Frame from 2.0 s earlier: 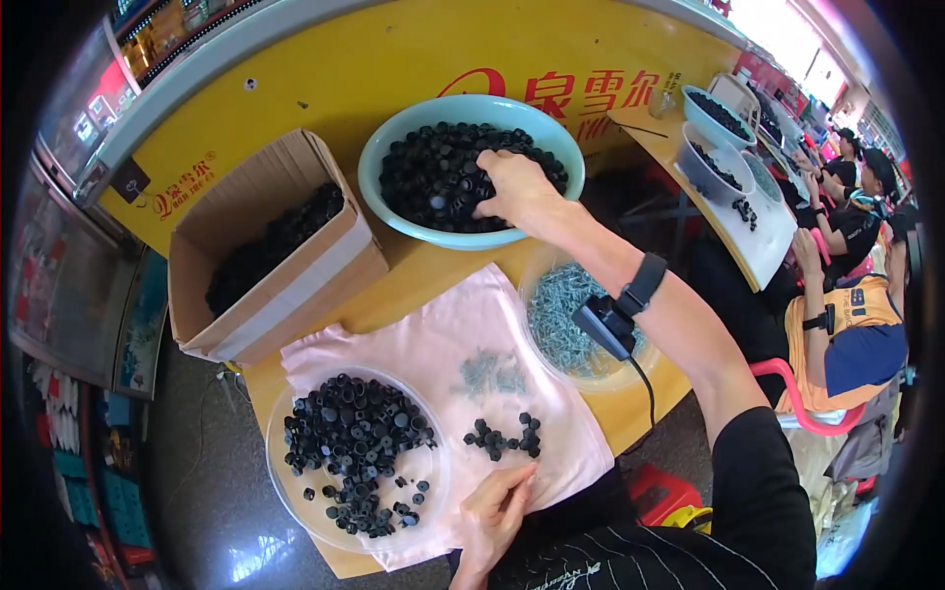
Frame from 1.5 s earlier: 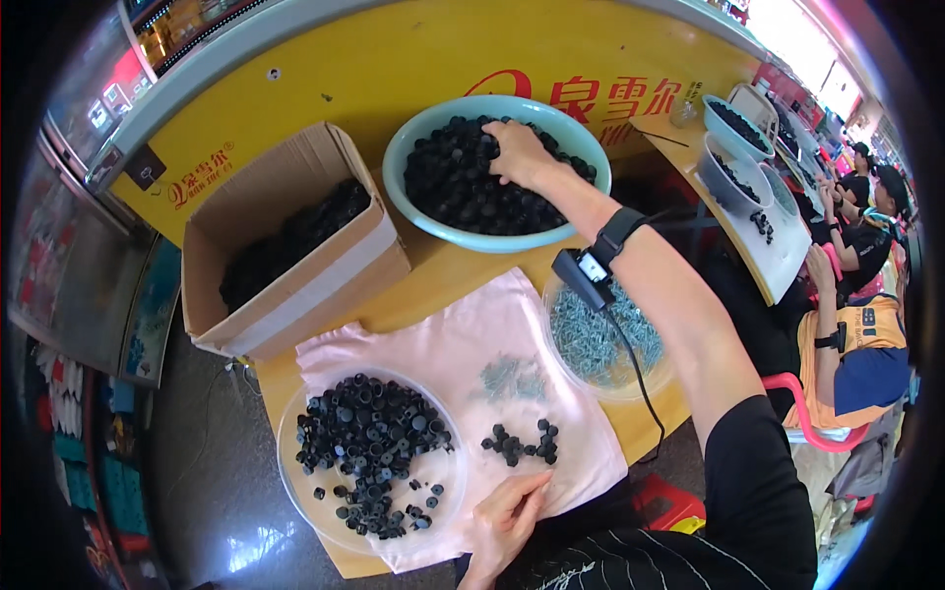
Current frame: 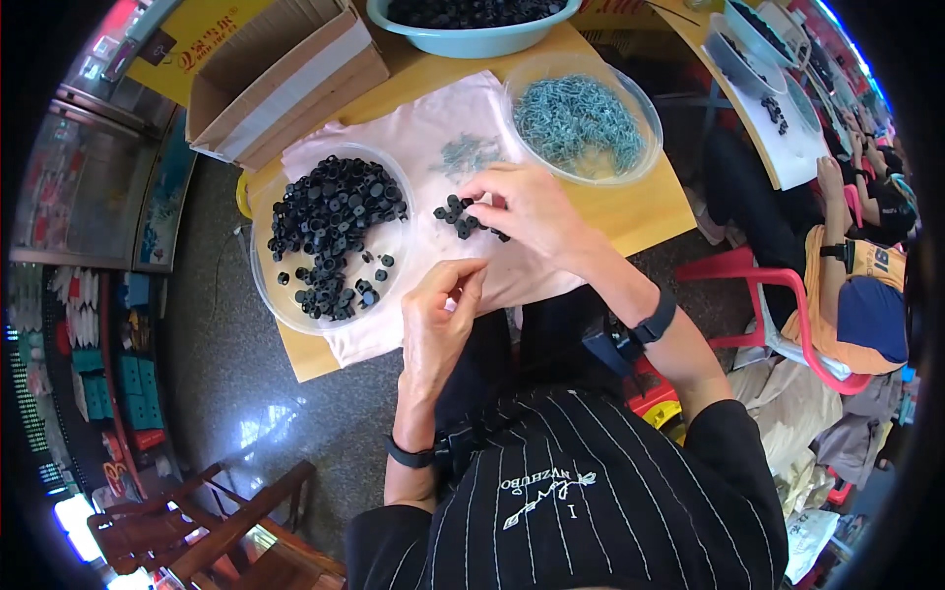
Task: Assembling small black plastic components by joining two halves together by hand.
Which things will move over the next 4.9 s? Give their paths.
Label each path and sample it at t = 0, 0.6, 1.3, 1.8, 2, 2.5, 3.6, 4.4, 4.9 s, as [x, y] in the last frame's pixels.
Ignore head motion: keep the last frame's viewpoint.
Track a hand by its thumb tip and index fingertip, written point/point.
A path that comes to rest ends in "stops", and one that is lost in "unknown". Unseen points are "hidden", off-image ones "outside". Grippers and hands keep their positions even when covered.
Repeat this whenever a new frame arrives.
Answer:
small black plastic plunger: [503, 236] [532, 232] [528, 241] [518, 260] [524, 262] [538, 272] [527, 251] stops
left hand: [480, 275]/[479, 261] [481, 196]/[481, 185] [506, 255]/[503, 240] [497, 277]/[502, 262] [508, 280]/[508, 266] [527, 287]/[526, 266] [366, 264]/[331, 234] [394, 234]/[378, 193] [388, 221]/[372, 194]
right hand: [476, 214]/[470, 197] [539, 243]/[539, 233] [546, 245]/[524, 230] [534, 265]/[516, 248] [533, 270]/[517, 251] [544, 263]/[531, 250] [537, 257]/[528, 246] stops

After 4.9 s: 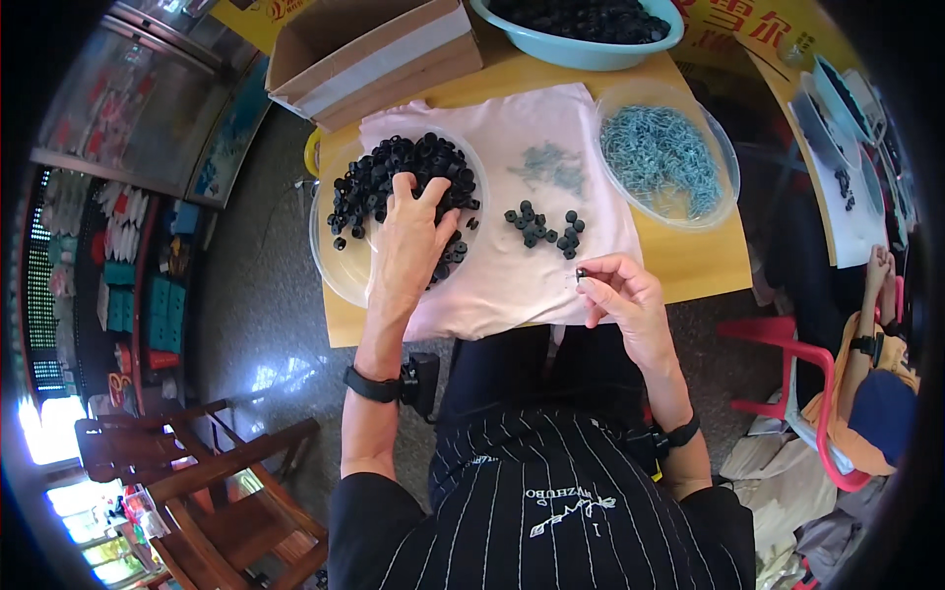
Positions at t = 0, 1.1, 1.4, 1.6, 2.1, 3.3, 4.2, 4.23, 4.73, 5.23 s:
small black plastic plunger: [580, 274] [564, 224] [504, 199] [521, 201] hidden [580, 270] [578, 272] [578, 272] [584, 271] [567, 289]
handful of black plastic caps: hidden [519, 270] [510, 262] [510, 258] [508, 250] [512, 273] [512, 273] [512, 273] [512, 273] hidden
left hand: [456, 211]/[445, 181] [524, 279]/[528, 257] [520, 282]/[530, 257] [520, 280]/[532, 248] [522, 285]/[526, 252] [503, 251]/[505, 233] [498, 249]/[495, 235] [498, 247]/[495, 235] [490, 246]/[491, 243] [514, 253]/[518, 247]
right hand: [589, 285]/[582, 270] [583, 225]/[565, 217] [516, 197]/[506, 198] [532, 201]/[519, 202] [511, 203]/[513, 197] [587, 282]/[586, 266] [582, 284]/[577, 268] [583, 283]/[578, 267] [593, 282]/[584, 267] [573, 303]/[573, 279]

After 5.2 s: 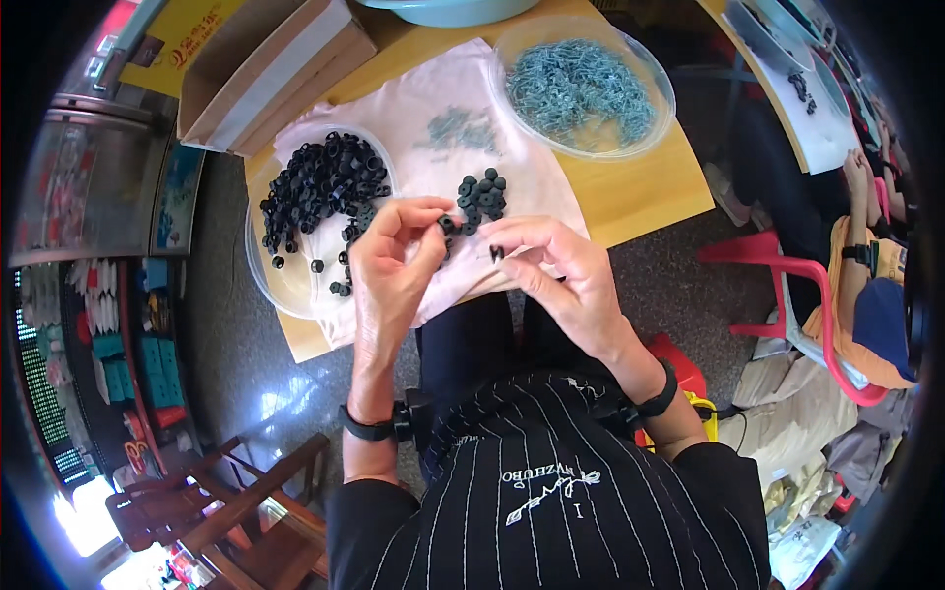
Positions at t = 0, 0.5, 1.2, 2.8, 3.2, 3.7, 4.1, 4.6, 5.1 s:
small black plastic plunger: [496, 252] [498, 271] [500, 251] [485, 246] [487, 247] [495, 242] [500, 239] [500, 240] outside
black plastic cap: [446, 224] [472, 236] [458, 265] [473, 250] [476, 250] [486, 244] [494, 245] [497, 241] outside
left hand: [435, 228]/[437, 221] [461, 253]/[460, 233] [449, 279]/[452, 247] [466, 268]/[455, 241] [475, 268]/[464, 242] [485, 268]/[475, 241] [494, 265]/[483, 243] [497, 261]/[488, 242] [409, 250]/[398, 221]
right hand: [506, 266]/[499, 240] [503, 284]/[496, 257] [515, 268]/[506, 238] [497, 259]/[494, 234] [500, 260]/[495, 236] [507, 258]/[502, 224] [509, 257]/[502, 220] [511, 251]/[501, 222] [485, 22]/outside

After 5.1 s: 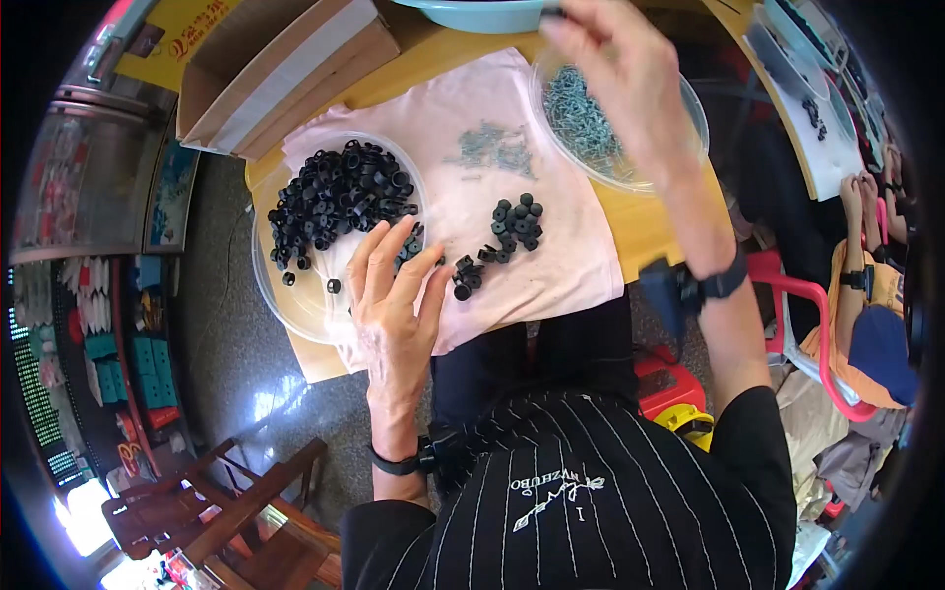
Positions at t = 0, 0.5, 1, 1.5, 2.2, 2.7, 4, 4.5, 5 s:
small black plastic plunger: hidden hidden hidden [482, 279] [561, 250] [578, 250] [556, 272] [549, 277] [518, 269]
left hand: [441, 273]/[432, 243] [420, 285]/[414, 275] [415, 294]/[412, 279] [470, 298]/[460, 280] [474, 180]/[479, 167] [492, 212]/[494, 193] [488, 276]/[475, 241] [483, 265]/[475, 241] [490, 261]/[481, 236]
right hand: [547, 37]/[554, 6] [548, 10]/outside [459, 264]/[466, 250] [496, 292]/[500, 271] [566, 266]/[564, 243] [600, 255]/[572, 237] [571, 283]/[558, 268] [563, 287]/[552, 271] [528, 286]/[520, 264]

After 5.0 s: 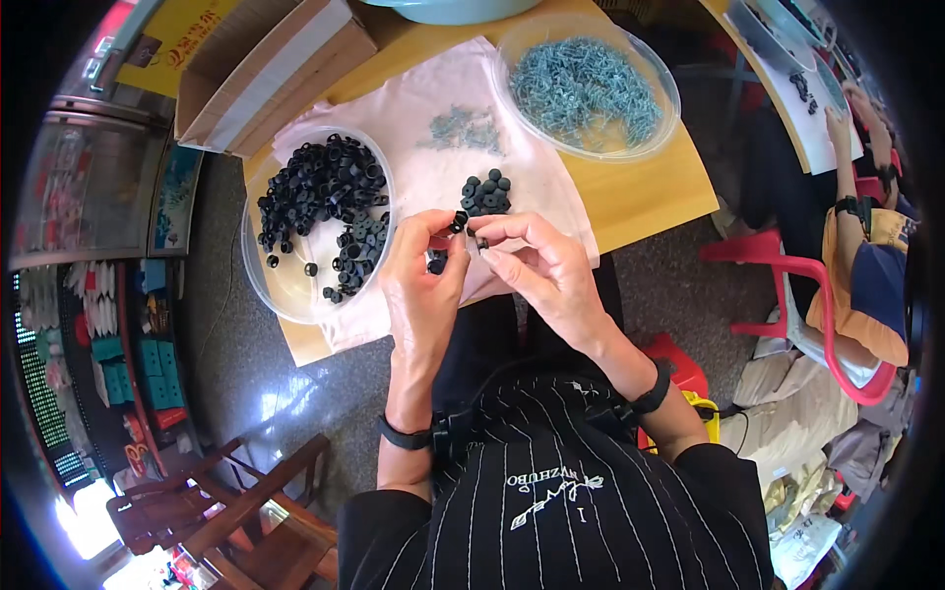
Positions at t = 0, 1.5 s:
right hand: [493, 258]/[484, 237] [503, 245]/[495, 221]

